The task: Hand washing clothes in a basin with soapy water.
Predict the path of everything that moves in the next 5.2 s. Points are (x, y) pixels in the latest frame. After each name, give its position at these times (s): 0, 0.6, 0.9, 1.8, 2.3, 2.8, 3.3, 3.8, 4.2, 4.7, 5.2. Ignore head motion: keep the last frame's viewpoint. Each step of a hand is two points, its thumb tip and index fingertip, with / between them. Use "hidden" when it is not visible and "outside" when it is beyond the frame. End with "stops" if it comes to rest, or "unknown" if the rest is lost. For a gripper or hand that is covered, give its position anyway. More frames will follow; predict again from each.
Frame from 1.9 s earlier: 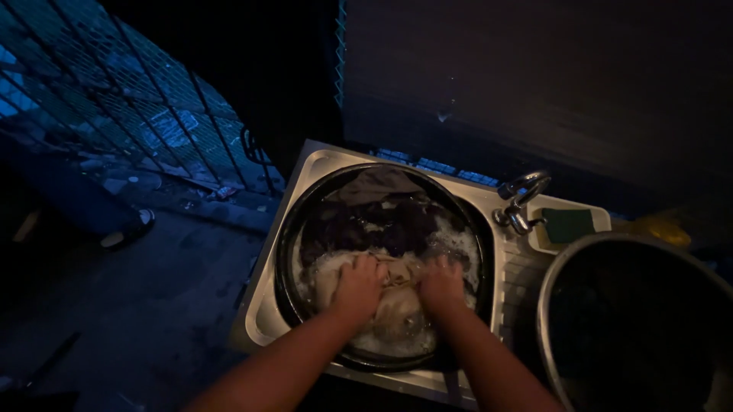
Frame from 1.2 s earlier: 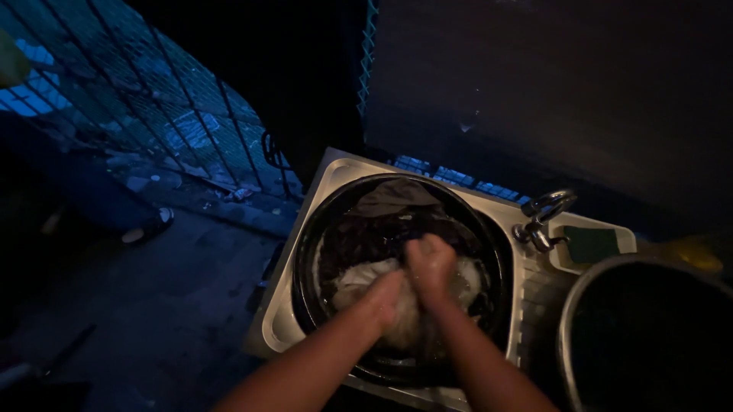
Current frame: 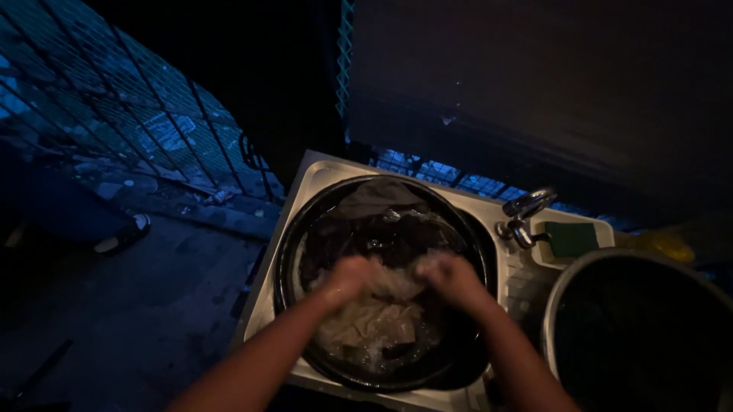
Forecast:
beige garment: (384, 307) (391, 290) (392, 278) (394, 296) (404, 267) (397, 267) (404, 263) (414, 280) (403, 296) (387, 249) (372, 244)
left hand: (369, 260)/(374, 264) (386, 236)/(395, 240) (401, 225)/(419, 231) (380, 242)/(386, 247) (423, 207)/(438, 225) (401, 251)/(420, 260) (416, 249)/(429, 257) (408, 250)/(430, 262) (411, 252)/(416, 258) (368, 188)/(388, 186) (373, 239)/(386, 255)
right hand: (422, 266)/(425, 259) (355, 245)/(363, 257) (431, 225)/(410, 220) (408, 231)/(410, 246) (408, 271)/(411, 254) (395, 254)/(395, 253) (394, 260)/(400, 257) (461, 208)/(436, 218) (423, 229)/(417, 250) (406, 281)/(418, 256) (355, 250)/(369, 235)

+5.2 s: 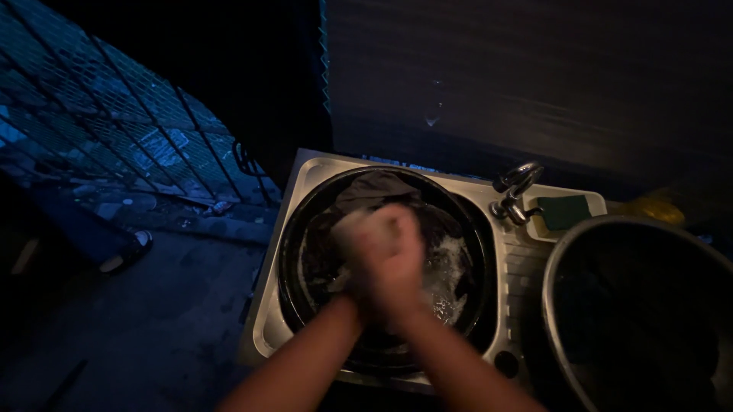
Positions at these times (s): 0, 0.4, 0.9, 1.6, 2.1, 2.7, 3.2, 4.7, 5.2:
beige garment: (369, 246) (368, 261) (389, 262) (398, 258) (376, 257) (386, 275) (398, 279) (395, 270) (385, 294)
left hand: (370, 243)/(384, 258) (384, 243)/(401, 257) (397, 243)/(414, 254) (396, 196)/(413, 210) (397, 239)/(424, 252) (405, 261)/(423, 265) (405, 251)/(420, 255) (391, 240)/(408, 250) (389, 238)/(405, 247)
right hand: (352, 250)/(365, 235) (339, 261)/(349, 257) (414, 198)/(403, 209) (413, 261)/(412, 245) (373, 267)/(383, 254) (392, 265)/(390, 270) (419, 243)/(412, 241) (384, 250)/(393, 261) (407, 234)/(425, 233)

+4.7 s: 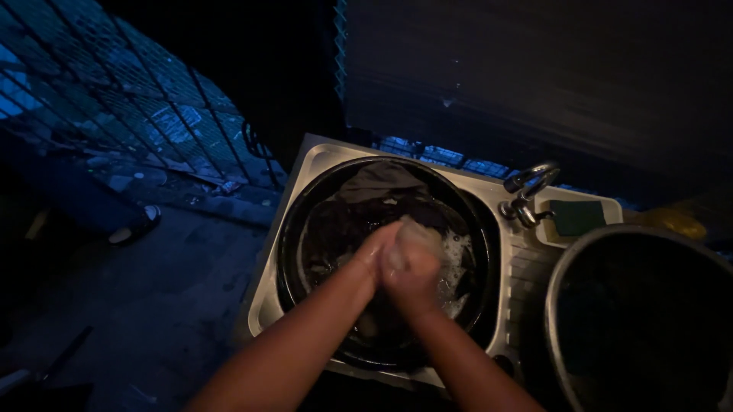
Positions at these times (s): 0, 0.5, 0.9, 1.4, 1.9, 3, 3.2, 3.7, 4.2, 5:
beige garment: (407, 252) (395, 275) (402, 283) (398, 290) (393, 241) (405, 269) (416, 254) (391, 249) (380, 272) (403, 257)
left hand: (404, 220)/(421, 232) (402, 218)/(419, 229) (401, 248)/(409, 241) (368, 285)/(369, 273) (385, 206)/(403, 219) (381, 265)/(381, 247) (400, 265)/(400, 262) (368, 199)/(400, 216) (397, 224)/(386, 240) (392, 219)/(409, 225)
right hand: (397, 231)/(405, 243) (422, 215)/(440, 215) (450, 258)/(450, 241) (424, 276)/(419, 251) (407, 211)/(400, 219) (462, 213)/(457, 216) (488, 187)/(474, 194) (415, 197)/(413, 215) (404, 240)/(401, 228) (389, 199)/(395, 217)

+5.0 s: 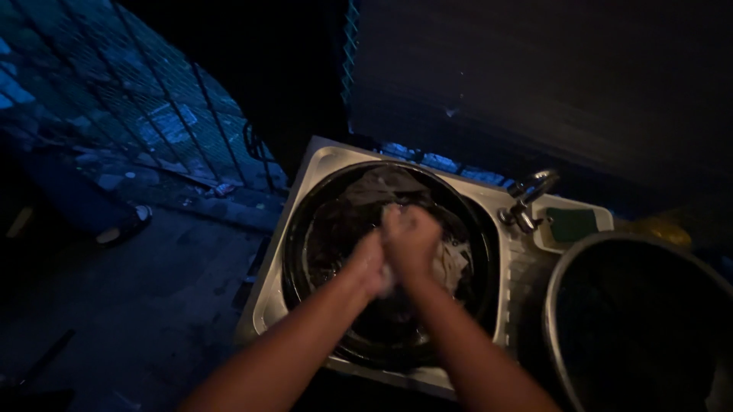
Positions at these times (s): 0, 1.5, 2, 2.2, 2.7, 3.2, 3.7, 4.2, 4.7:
beige garment: (407, 265) (400, 263) (380, 262) (387, 259) (386, 241) (374, 256) (386, 267) (396, 255) (391, 250)
left hand: (395, 228)/(411, 234) (368, 207)/(392, 215) (362, 264)/(350, 247) (337, 232)/(344, 230) (396, 229)/(419, 240) (360, 237)/(361, 239) (409, 229)/(389, 241) (378, 229)/(383, 235) (385, 223)/(395, 231)
right hand: (395, 209)/(401, 227) (364, 234)/(374, 251) (412, 284)/(414, 263) (447, 247)/(448, 247) (387, 223)/(396, 234) (390, 267)/(412, 239) (418, 285)/(421, 262) (433, 233)/(423, 234) (368, 244)/(381, 255)

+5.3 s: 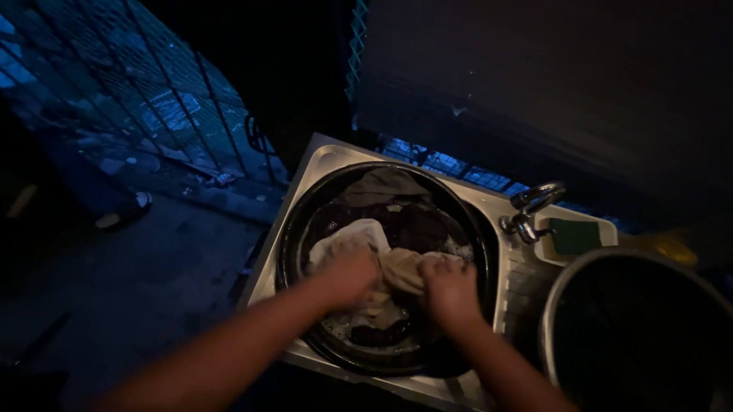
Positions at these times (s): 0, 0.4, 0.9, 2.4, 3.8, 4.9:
beige garment: (395, 275) (388, 284) (375, 272) (386, 263) (409, 245) (422, 235)
left hand: (373, 300)/(374, 287) (369, 303)/(373, 289) (368, 212)/(391, 225) (420, 216)/(399, 229) (421, 253)/(413, 233) (382, 160)/(416, 170)
right hand: (419, 295)/(421, 266) (413, 292)/(417, 270) (405, 290)/(405, 249) (419, 266)/(428, 239) (458, 265)/(466, 246) (508, 222)/(476, 224)

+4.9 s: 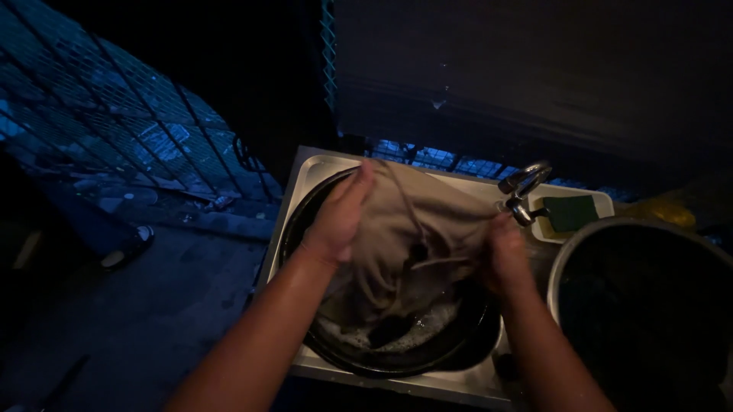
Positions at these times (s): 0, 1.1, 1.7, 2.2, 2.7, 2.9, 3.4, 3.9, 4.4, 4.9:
beige garment: (412, 235) (403, 241) (403, 237) (396, 231) (413, 213) (413, 243) (386, 231) (411, 223) (406, 259) (393, 271)
left hand: (360, 166)/(397, 171) (391, 179)/(395, 177) (381, 231)/(400, 229) (370, 186)/(392, 183) (343, 157)/(363, 158) (363, 213)/(382, 217) (381, 222)/(396, 228) (438, 148)/(447, 172) (383, 287)/(375, 274) (375, 311)/(376, 296)
right hand: (496, 211)/(466, 217) (405, 268)/(419, 266) (404, 229)/(405, 226) (395, 253)/(393, 252) (477, 249)/(476, 227) (453, 230)/(434, 223) (375, 237)/(380, 241) (409, 254)/(472, 214) (437, 267)/(444, 228) (401, 312)/(396, 264)

